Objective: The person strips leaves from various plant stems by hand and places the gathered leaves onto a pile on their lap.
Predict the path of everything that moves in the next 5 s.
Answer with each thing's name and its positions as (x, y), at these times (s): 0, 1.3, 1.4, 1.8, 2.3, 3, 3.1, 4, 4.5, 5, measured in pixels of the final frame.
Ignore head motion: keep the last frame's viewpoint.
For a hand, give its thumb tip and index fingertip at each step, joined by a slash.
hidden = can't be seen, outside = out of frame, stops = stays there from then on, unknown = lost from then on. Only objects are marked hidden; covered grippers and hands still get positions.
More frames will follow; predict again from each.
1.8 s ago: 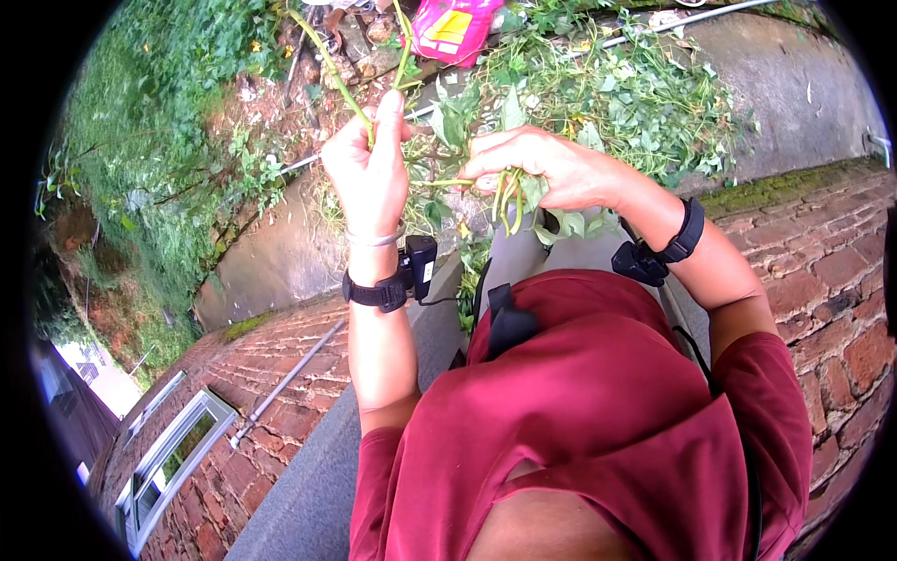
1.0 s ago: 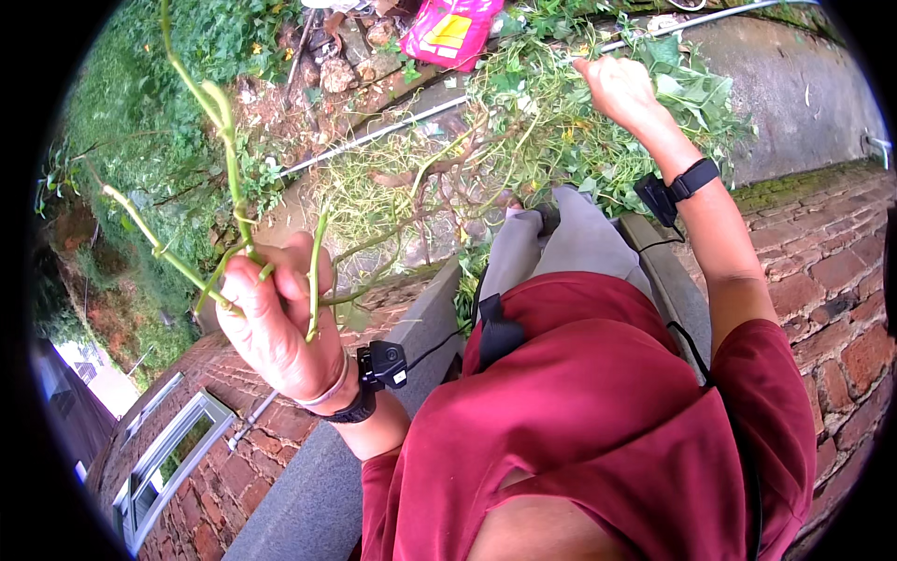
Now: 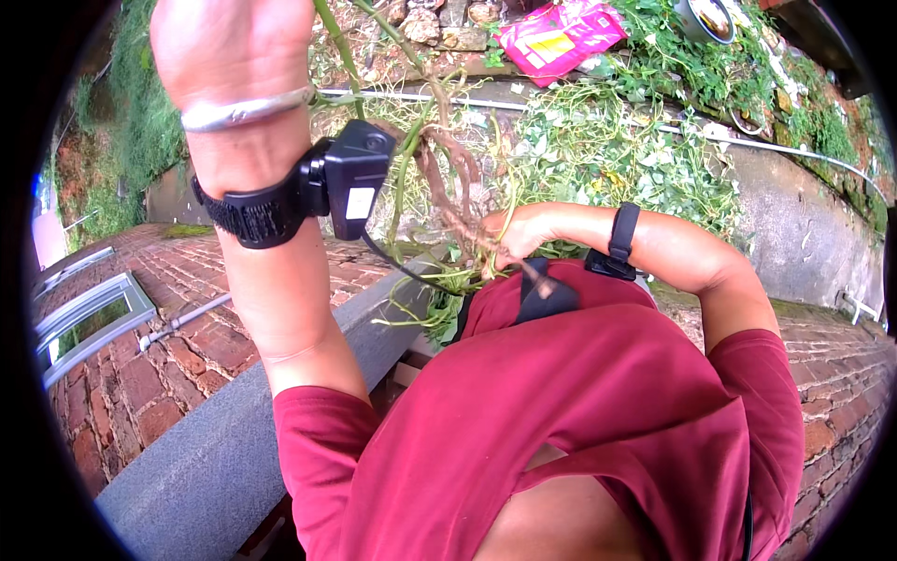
branched sweet potato vine with roots: (428, 147) (533, 63) (515, 64) (499, 56) (478, 7) (488, 47) (498, 36) (442, 62) (432, 72) (442, 61)
bunch of sweet potato leaf stalks: (512, 252) (762, 60) (791, 63) (751, 190) (632, 133) (654, 143) (658, 130) (591, 105) (534, 131) (526, 120)
right hand: (500, 265)/(493, 237) outside/(776, 2) unknown

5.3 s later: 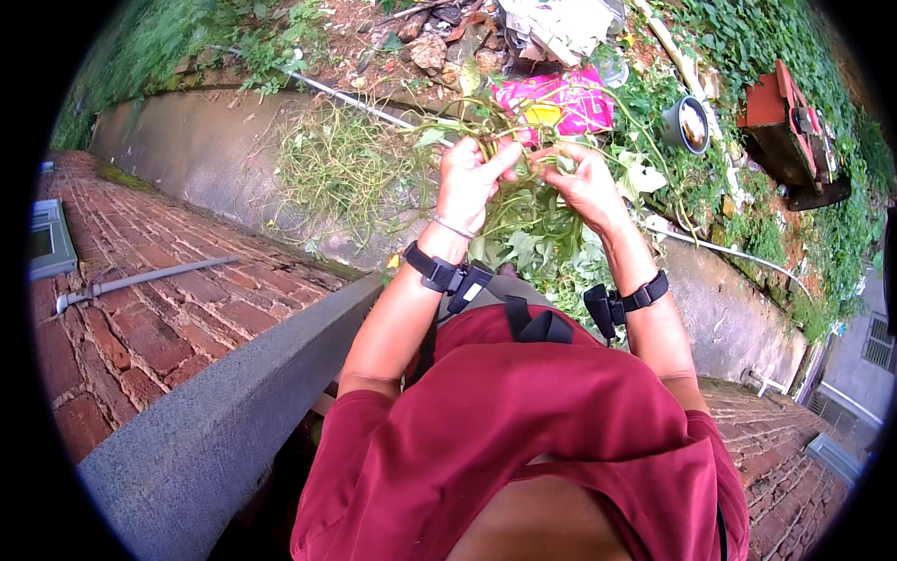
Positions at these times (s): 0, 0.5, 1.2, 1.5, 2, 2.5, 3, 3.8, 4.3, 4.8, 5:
branched sweet potato vine with roots: (493, 126) (534, 158) (507, 149) (494, 161) (514, 163) (411, 114) (302, 83) (362, 147) stops
bunch of sweet potato leaf stalks: (549, 217) (556, 257) (558, 267) (558, 278) (563, 231) (647, 284) (676, 311) (605, 219) (629, 216) (637, 171) (626, 188)
left hand: (515, 147)/(512, 146) (513, 142)/(524, 147) (508, 127)/(512, 147) (496, 126)/(501, 140) (552, 187)/(555, 185) (381, 57)/(383, 80) (251, 89)/(236, 103) (577, 176)/(586, 161) (618, 194)/(608, 216) (661, 259)/(651, 154) (657, 220)/(654, 156)
right hand: (541, 176)/(536, 156) (561, 223)/(554, 222) (559, 232)/(552, 221) (546, 261)/(540, 235) (580, 188)/(578, 182) (691, 270)/(688, 276) (723, 295)/(716, 296) (639, 180)/(630, 182) (678, 158)/(659, 163) (728, 165)/(710, 165) (746, 165)/(712, 159)

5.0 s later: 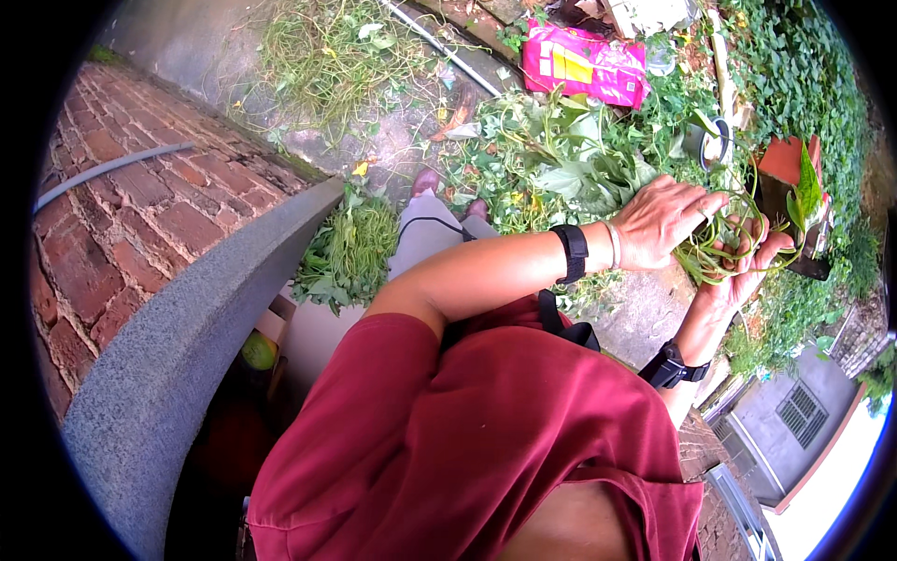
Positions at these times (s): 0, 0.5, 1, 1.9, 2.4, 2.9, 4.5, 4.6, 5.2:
bunch of sweet potato leaf stalks: (673, 203) (685, 180) (541, 67) (616, 192) (493, 79) (588, 188) (335, 344) (334, 356) (333, 251)
left hand: (691, 250)/(722, 195) (679, 184)/(682, 171) (627, 26)/(641, 57) (664, 217)/(652, 220) (535, 86)/(535, 93) (602, 224)/(605, 184) (347, 346)/(327, 339) (348, 357)/(329, 346) (325, 274)/(314, 250)
right hand: (787, 245)/(767, 226) (741, 234)/(734, 195) (637, 212)/(633, 196) (642, 216)/(632, 219) (739, 289)/(715, 293) (678, 174)/(667, 167) (546, 212)/(541, 217) (544, 212)/(539, 217) (529, 215)/(527, 219)

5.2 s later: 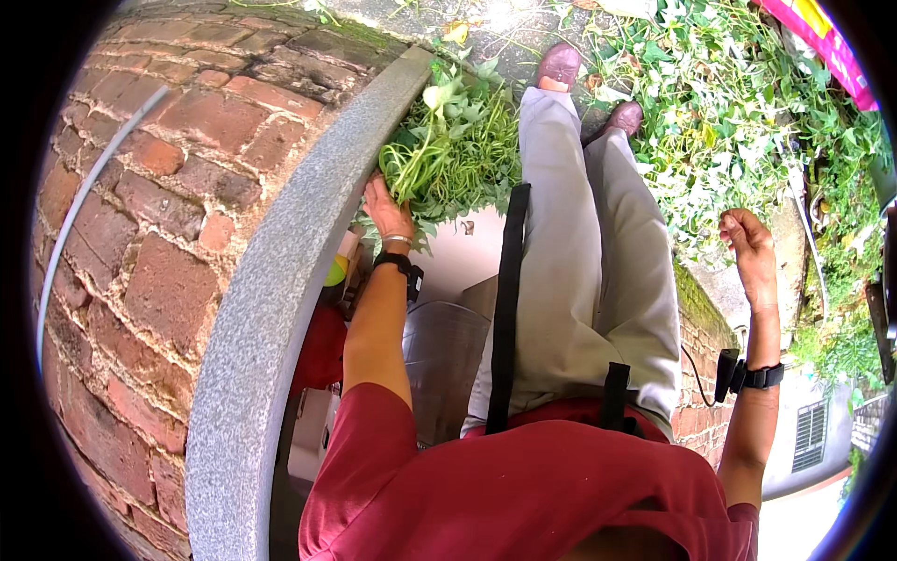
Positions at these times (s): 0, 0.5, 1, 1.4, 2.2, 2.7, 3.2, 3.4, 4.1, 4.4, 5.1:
bunch of sweet potato leaf stalks: (413, 175) (420, 151) (438, 140) (438, 140) hidden hidden hidden hidden hidden hidden hidden
long leafy sweet potato vine: hidden hidden hidden hidden (653, 160) (739, 281) (723, 290) (716, 306) (873, 389) hidden (841, 456)
left hand: (402, 202)/(383, 173) (407, 159)/(390, 146) (438, 197)/(391, 168) (427, 150)/(374, 147) (428, 104)/(418, 91) (712, 219)/(694, 206) (733, 297)/(733, 283) (737, 361)/(745, 342) unknown
right hand: (728, 221)/(722, 222) (716, 214)/(711, 211) (709, 235)/(703, 229) (694, 228)/(691, 225) (661, 172)/(661, 172) (709, 328)/(702, 331) (743, 277)/(760, 266) (732, 252)/(761, 235) (802, 383)/(798, 381) (774, 310)/(783, 306) (834, 412)/(834, 410)

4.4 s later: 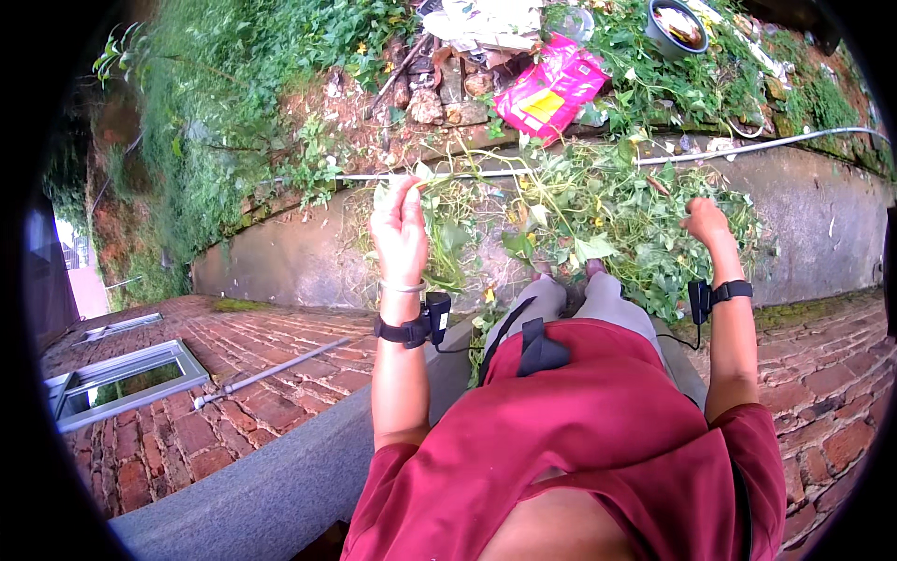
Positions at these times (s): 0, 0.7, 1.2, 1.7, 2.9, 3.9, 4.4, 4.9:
long leafy sweet potato vine: (476, 189) (514, 194) (512, 189) (481, 196) (499, 183) (536, 211) (548, 238) (534, 238)
small bunch of sweet potato leaf stalks: hidden hidden hidden hidden (595, 193) (549, 262) (595, 218) (568, 229)
left hand: (415, 192)/(420, 179) (480, 193)/(491, 190) (469, 186)/(482, 187) (452, 188)/(468, 189) (466, 196)/(461, 187) (536, 202)/(538, 198) (542, 241)/(547, 239) (530, 246)/(536, 241)
right hand: (687, 225)/(698, 213) (580, 186)/(575, 188) (594, 185)/(588, 193) (610, 158)/(594, 151) (579, 152)/(586, 161) (535, 212)/(529, 230) (626, 194)/(625, 195) (562, 209)/(577, 208)

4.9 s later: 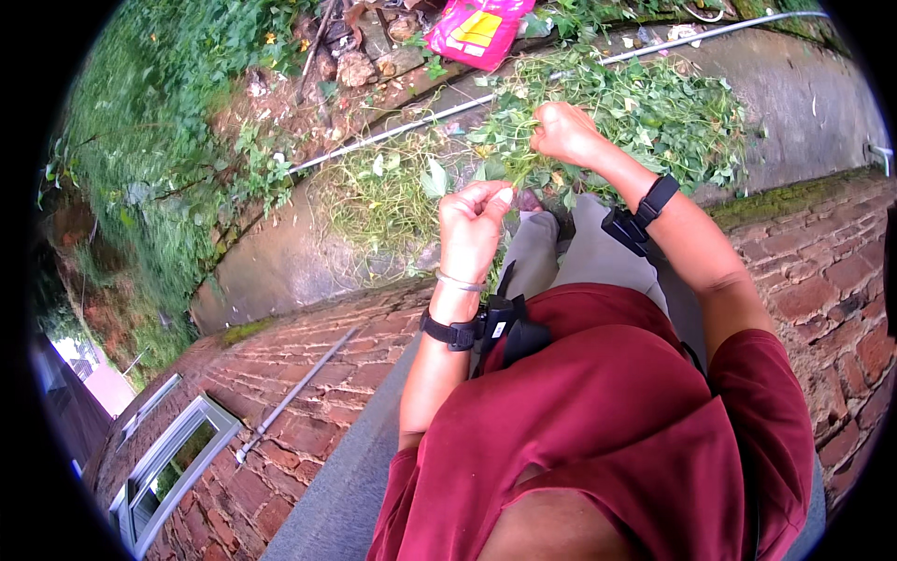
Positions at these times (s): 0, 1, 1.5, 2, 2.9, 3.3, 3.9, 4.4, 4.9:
long leafy sweet potato vine: (512, 180) (447, 152) (446, 132) (404, 155) (325, 58) (362, 8) (492, 71) (342, 172) (412, 85)
small bunch of sweet potato leaf stalks: (547, 157) (529, 247) (592, 133) (551, 134) outside outside (743, 36) (719, 88) (504, 88)
left hand: (511, 193)/(515, 185) (417, 147)/(437, 141) (427, 151)/(454, 146) (256, 303)/(303, 291) (327, 167)/(251, 160) (376, 78)/(330, 34) (391, 139)/(392, 113) (297, 152)/(316, 161) (382, 82)/(399, 100)
right hand: (534, 136)/(550, 131) (490, 201)/(484, 211) (585, 107)/(587, 107) (538, 124)/(523, 97) outside outside unknown

